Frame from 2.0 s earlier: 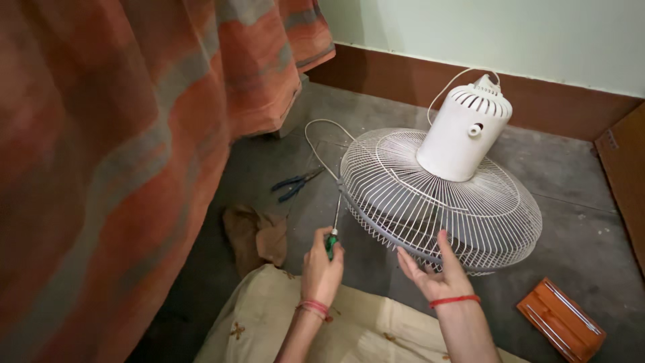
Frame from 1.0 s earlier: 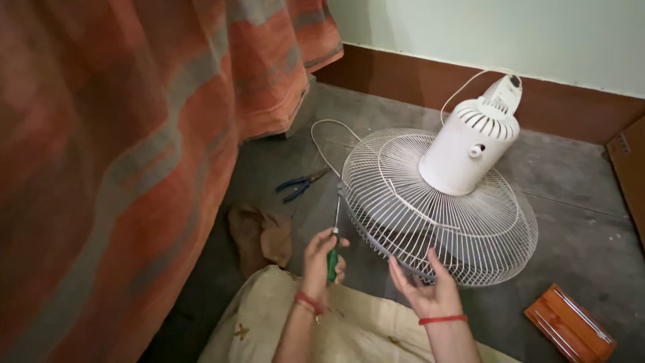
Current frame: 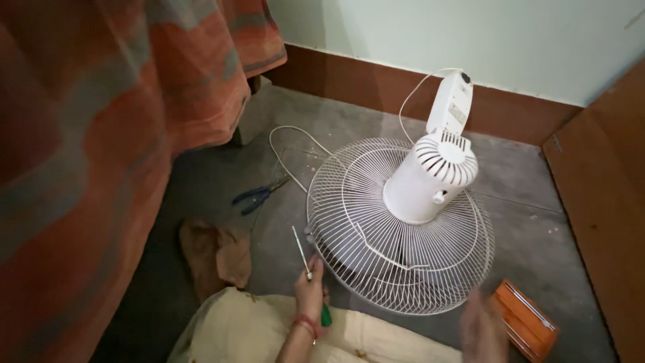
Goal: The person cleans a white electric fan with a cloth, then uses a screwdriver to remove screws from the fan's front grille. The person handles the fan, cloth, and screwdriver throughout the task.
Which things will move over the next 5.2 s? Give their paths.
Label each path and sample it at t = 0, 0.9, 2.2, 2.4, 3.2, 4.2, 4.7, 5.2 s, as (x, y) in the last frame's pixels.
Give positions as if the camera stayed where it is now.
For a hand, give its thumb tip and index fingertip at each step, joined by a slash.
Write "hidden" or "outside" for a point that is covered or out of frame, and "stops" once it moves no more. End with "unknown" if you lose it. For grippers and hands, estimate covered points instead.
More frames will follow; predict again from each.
white electric fan: (409, 210) (408, 204) (443, 241) (451, 267) (433, 304) outside outside outside
green-handled screwdriver: (310, 277) (325, 280) (302, 291) (320, 336) outside outside outside outside
left hand: (318, 262)/(322, 256) (323, 259)/(329, 256) (321, 261)/(319, 223) (351, 299)/(342, 254) (319, 342)/(313, 300) outside/(293, 361) outside outside
right hand: (454, 286)/(485, 281) (490, 183)/(483, 168) (575, 253)/(506, 223) (609, 301)/(529, 251) (599, 320)/(530, 258) outside/(468, 321) outside outside

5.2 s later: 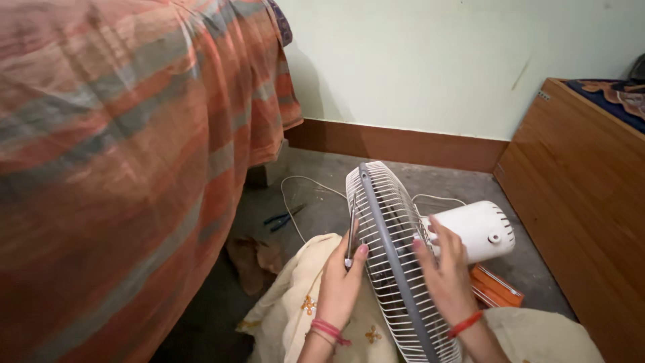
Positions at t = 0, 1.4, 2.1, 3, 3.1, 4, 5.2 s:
green-handled screwdriver: (349, 257) (348, 221) (349, 202) (358, 187) (358, 187) (357, 190) (342, 211)
left hand: (364, 247)/(357, 222) (351, 232)/(350, 208) (342, 220)/(347, 200) (357, 216)/(354, 211) (359, 219)/(356, 212) (357, 222)/(354, 216) (354, 193)/(363, 191)
right hand: (419, 245)/(432, 221) (416, 212)/(416, 221) (417, 212)/(418, 222) (418, 214)/(417, 221) stops

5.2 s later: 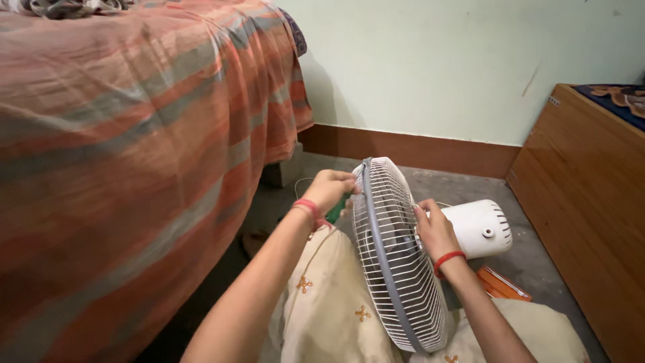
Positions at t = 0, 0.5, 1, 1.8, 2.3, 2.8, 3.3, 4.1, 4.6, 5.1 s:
green-handled screwdriver: (343, 200) (347, 198) (355, 200) (334, 199) (340, 183) (347, 182) stops
left hand: (354, 184)/(362, 183) (348, 182)/(358, 183) (358, 181)/(364, 170) (334, 207)/(339, 189) (327, 207)/(335, 191) (340, 203)/(341, 197) (334, 204)/(337, 196) (336, 205)/(340, 197) (341, 204)/(343, 196) (341, 184)/(335, 184)
right hand: (417, 209)/(418, 212) (418, 210)/(418, 213) (418, 210)/(419, 214) (417, 213)/(416, 217) (415, 213)/(414, 218) (413, 213)/(413, 217) (413, 213)/(413, 207) (414, 212)/(407, 202) stops

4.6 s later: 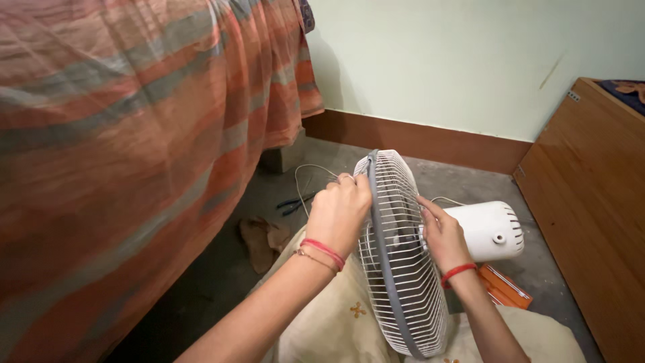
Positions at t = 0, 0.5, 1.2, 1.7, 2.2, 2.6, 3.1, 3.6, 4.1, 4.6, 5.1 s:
white electric fan: (412, 245) (414, 246) (418, 244) (417, 244) (418, 241) (418, 236) (419, 226) (420, 224) (422, 227) (419, 227) (415, 231)
green-handled screwdriver: (361, 173) (359, 171) (373, 199) (362, 201) (357, 197) (354, 216) (343, 222) (349, 201) (355, 187) (357, 182) (348, 182)
left hand: (349, 200)/(353, 191) (350, 176)/(343, 176) (368, 198)/(378, 196) (373, 197)/(365, 211) (371, 181)/(366, 184) (356, 189)/(360, 195) (348, 237)/(331, 202) (346, 218)/(341, 198) (345, 220)/(349, 191) (344, 222)/(355, 185) (338, 219)/(347, 182)
right hand: (424, 212)/(418, 199) (426, 212)/(421, 201) (429, 214)/(423, 199) (428, 213)/(423, 199) (433, 215)/(427, 201) (435, 218)/(429, 202) (442, 214)/(434, 198) (446, 219)/(440, 204) (448, 218)/(441, 202) (443, 214)/(435, 197) (434, 209)/(425, 194)

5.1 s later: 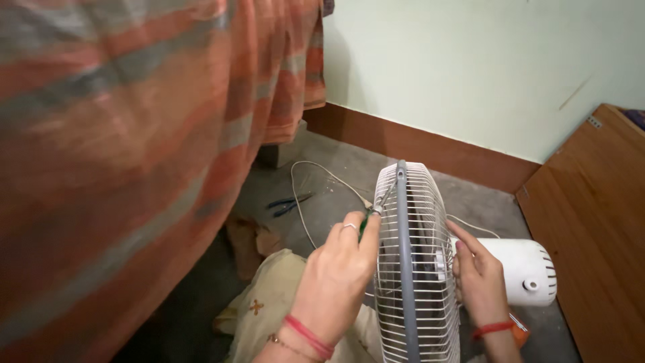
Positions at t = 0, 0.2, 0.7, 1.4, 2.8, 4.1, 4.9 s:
green-handled screwdriver: (372, 214) (372, 213) (373, 217) (382, 210) (402, 187) (376, 198) (380, 190)
left hand: (355, 258)/(372, 214) (352, 260)/(370, 217) (355, 260)/(370, 220) (366, 253)/(376, 219) (389, 219)/(392, 209) (379, 196)/(362, 213) (359, 206)/(356, 207)

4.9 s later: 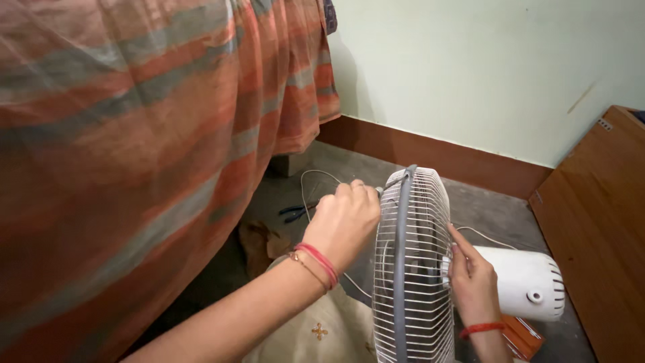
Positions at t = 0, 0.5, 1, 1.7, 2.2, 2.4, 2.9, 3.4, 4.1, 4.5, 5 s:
green-handled screwdriver: (380, 191) (381, 190) (400, 185) (377, 199) (399, 186) (392, 185) (375, 196) (386, 188) (376, 221) (379, 197) (383, 197)
left hand: (361, 206)/(358, 207) (373, 194)/(364, 170) (385, 210)/(385, 217) (383, 209)/(360, 194) (369, 209)/(365, 200) (378, 203)/(370, 209) (374, 205)/(361, 199) (369, 204)/(363, 205) (374, 213)/(373, 225) (353, 229)/(361, 205) (362, 228)/(369, 196)
right hand: (455, 247)/(451, 225) (454, 249)/(450, 227) (453, 249)/(450, 228) (454, 250)/(450, 229) (451, 249)/(447, 228) (451, 248)/(448, 228) (454, 250)/(451, 229) (454, 251)/(451, 229) (461, 258)/(459, 232) (460, 263)/(456, 239) (461, 262)/(455, 239)

